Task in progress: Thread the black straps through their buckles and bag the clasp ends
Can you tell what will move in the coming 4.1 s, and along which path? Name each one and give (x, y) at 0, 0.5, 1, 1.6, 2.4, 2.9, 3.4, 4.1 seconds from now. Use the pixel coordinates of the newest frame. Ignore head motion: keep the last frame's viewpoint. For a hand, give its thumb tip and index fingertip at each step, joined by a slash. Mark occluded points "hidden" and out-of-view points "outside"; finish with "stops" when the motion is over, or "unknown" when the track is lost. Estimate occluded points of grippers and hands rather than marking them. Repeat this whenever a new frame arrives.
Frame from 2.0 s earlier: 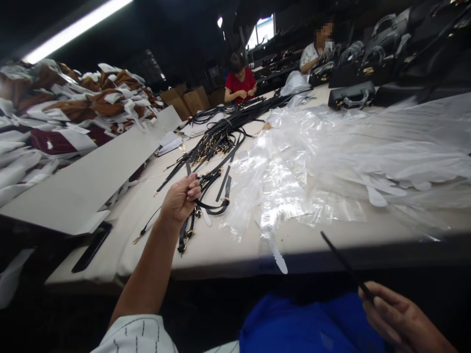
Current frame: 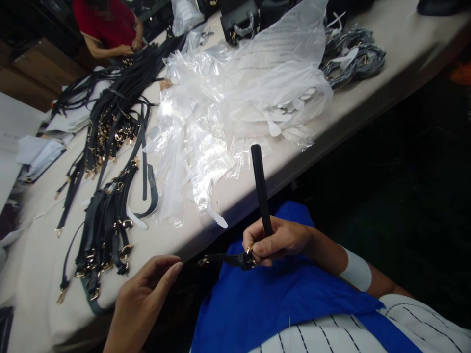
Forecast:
short black strap with gold buckle: (224, 259) (250, 233) (214, 222) (210, 227) (230, 227) (232, 229) (233, 230) (238, 230)
long black strap: (262, 194) (280, 189) (232, 207) (225, 222) (241, 222) (220, 227) (209, 229) (204, 234)
left hand: (188, 269)/(185, 264) (254, 242)/(256, 221) (206, 215)/(213, 209) (202, 220)/(206, 210) (224, 224)/(227, 221) (228, 231)/(229, 219) (229, 231)/(230, 224) (234, 232)/(237, 222)
right hand: (256, 253)/(257, 258) (257, 225)/(260, 231) (250, 214)/(244, 221) (240, 223)/(239, 233) (254, 208)/(246, 204) (261, 211)/(252, 195) (267, 197)/(257, 193) (264, 203)/(261, 198)

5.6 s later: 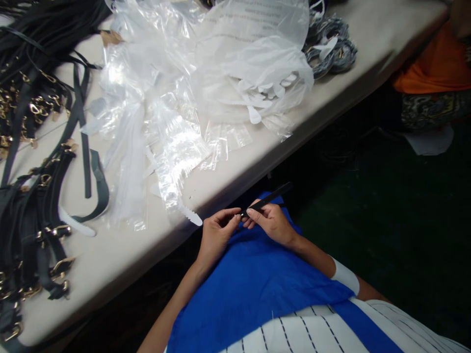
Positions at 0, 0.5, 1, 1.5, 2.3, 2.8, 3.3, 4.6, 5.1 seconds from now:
short black strap with gold buckle: (241, 215) (236, 218) (235, 223) (237, 229) (240, 228) (246, 225) (243, 228) (244, 230) (221, 230)
long black strap: (266, 199) (270, 210) (272, 239) (267, 240) (224, 251) (230, 230) (238, 221) (270, 205) (274, 218)
left hand: (242, 216)/(240, 210) (242, 217)/(241, 210) (242, 222)/(243, 212) (247, 227)/(247, 218) (240, 229)/(243, 216) (236, 234)/(242, 224) (251, 232)/(254, 224) (213, 244)/(216, 235) (217, 237)/(216, 229)
right hand: (247, 211)/(245, 217) (250, 218)/(248, 219) (250, 228)/(249, 229) (249, 235)/(249, 238) (251, 215)/(243, 209) (257, 224)/(253, 220) (254, 234)/(244, 219) (280, 214)/(280, 210) (230, 241)/(219, 221)

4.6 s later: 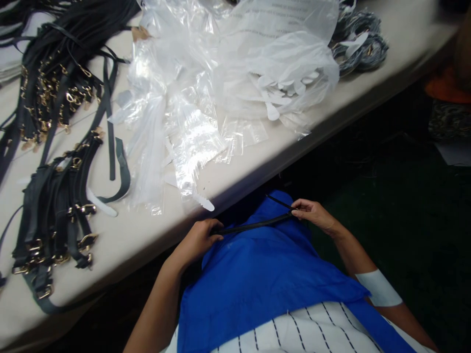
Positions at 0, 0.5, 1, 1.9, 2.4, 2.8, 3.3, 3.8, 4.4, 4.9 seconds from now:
short black strap with gold buckle: (254, 226) (233, 222) (234, 223) (205, 224) (207, 229) (216, 234) (238, 225) (239, 225) (234, 227) (235, 229)
long black strap: (280, 203) (287, 215) (284, 217) (261, 203) (259, 219) (247, 211) (232, 217) (238, 219) (241, 224) (241, 228)
left hand: (223, 235)/(226, 227) (229, 228)/(228, 220) (226, 223)/(223, 219) (162, 217)/(174, 225) (148, 224)/(160, 233) (182, 235)/(178, 236) (249, 227)/(249, 219) (229, 232)/(226, 224) (234, 233)/(233, 221) (240, 237)/(240, 226)
right hand: (291, 213)/(291, 209) (242, 233)/(231, 213) (227, 234)/(221, 223) (243, 234)/(234, 219) (258, 201)/(250, 214) (260, 214)/(253, 216) (245, 219)/(245, 211) (252, 218)/(253, 218) (247, 227)/(244, 225) (244, 228)/(248, 236)

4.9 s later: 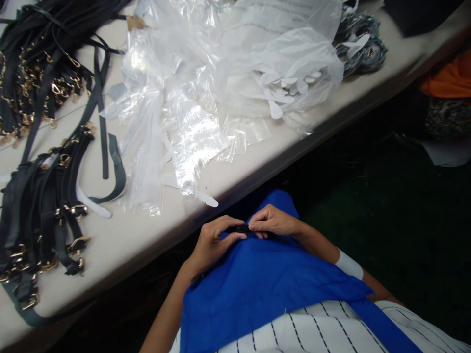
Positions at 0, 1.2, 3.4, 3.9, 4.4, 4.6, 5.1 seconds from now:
short black strap with gold buckle: (239, 229) (239, 224) (290, 222) (329, 241) (355, 254) (355, 262) (348, 266)
long black strap: (245, 228) (245, 223) (284, 176) (363, 199) (424, 226) (422, 229) (410, 229)
small clear plastic bag: hidden hidden (166, 207) (152, 219) (140, 230) (147, 229) (140, 232)
left hand: (244, 237)/(244, 226) (244, 230)/(242, 220) (160, 201)/(171, 205) unknown
right hand: (248, 228)/(252, 236) (246, 221)/(252, 230) (287, 185)/(297, 201) (364, 204)/(362, 222) (411, 225)/(407, 248) (408, 232)/(402, 252) (399, 232)/(395, 250)

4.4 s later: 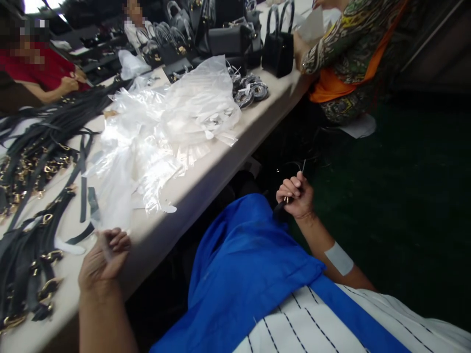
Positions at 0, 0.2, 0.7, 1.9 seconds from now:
short black strap with gold buckle: (280, 208) (279, 213) (274, 217) (255, 220)
long black strap: (302, 169) (298, 170) (290, 173) (256, 178)
small clear plastic bag: (107, 247) (115, 245) (108, 249) (130, 246)
left hand: (108, 233)/(108, 236) (107, 233)/(104, 236) (110, 233)/(100, 243) (127, 230)/(122, 228)
right hand: (298, 172)/(302, 187) (295, 176)/(298, 191) (287, 178)/(292, 191) (254, 185)/(261, 195)

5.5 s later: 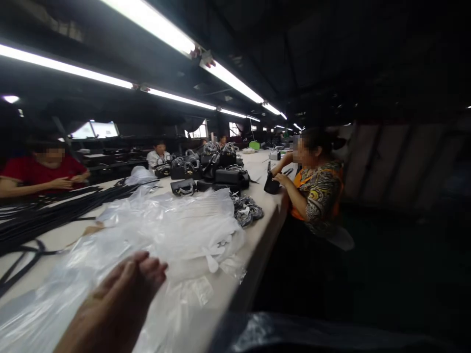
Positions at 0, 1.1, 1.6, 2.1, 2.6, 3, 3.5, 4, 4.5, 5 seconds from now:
short black strap with gold buckle: hidden hidden hidden hidden hidden outside outside outside outside (213, 342)
long black strap: hidden (267, 350) (263, 347) (259, 345) (257, 351) (260, 348) (260, 346) outside (257, 350) outside

